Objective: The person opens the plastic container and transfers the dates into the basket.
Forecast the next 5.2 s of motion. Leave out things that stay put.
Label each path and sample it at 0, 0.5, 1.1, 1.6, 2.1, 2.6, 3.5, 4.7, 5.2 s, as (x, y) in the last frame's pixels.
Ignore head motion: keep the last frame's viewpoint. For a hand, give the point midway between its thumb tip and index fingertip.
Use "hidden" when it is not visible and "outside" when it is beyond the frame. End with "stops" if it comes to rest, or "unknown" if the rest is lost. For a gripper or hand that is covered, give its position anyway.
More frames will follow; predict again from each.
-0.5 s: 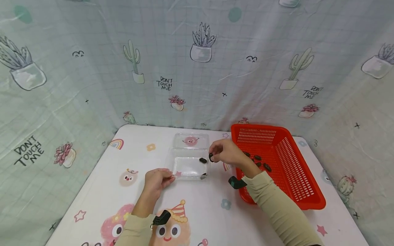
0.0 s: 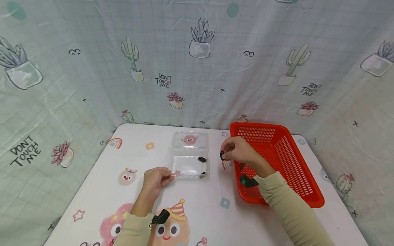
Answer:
dark brown date: (222, 155) (237, 156) (244, 157) (248, 158) (249, 159) (249, 163) (248, 167) stops
right hand: (221, 155) (236, 157) (244, 158) (249, 159) (249, 160) (249, 162) (248, 166) (249, 163) (243, 151)

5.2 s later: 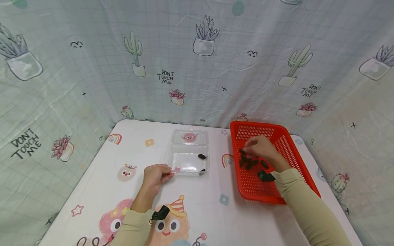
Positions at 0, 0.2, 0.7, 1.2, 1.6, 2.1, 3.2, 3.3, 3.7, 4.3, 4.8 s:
dark brown date: (202, 156) (202, 156) (202, 156) (202, 156) (202, 156) (202, 156) (194, 151) (193, 150) (196, 148) (220, 142) (233, 142)
right hand: (243, 150) (239, 148) (228, 143) (217, 144) (209, 145) (199, 152) (195, 156) (194, 156) (195, 149) (218, 139) (232, 140)

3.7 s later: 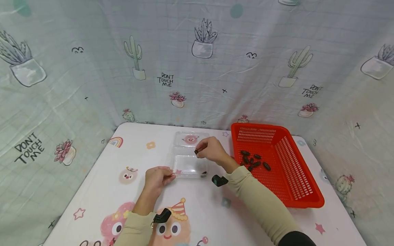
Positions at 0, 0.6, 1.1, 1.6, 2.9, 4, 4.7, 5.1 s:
dark brown date: (196, 152) (220, 145) (234, 145) (241, 145) (250, 150) (257, 161) (257, 166) (257, 169)
right hand: (195, 153) (218, 143) (233, 144) (241, 144) (249, 150) (257, 161) (258, 166) (258, 168)

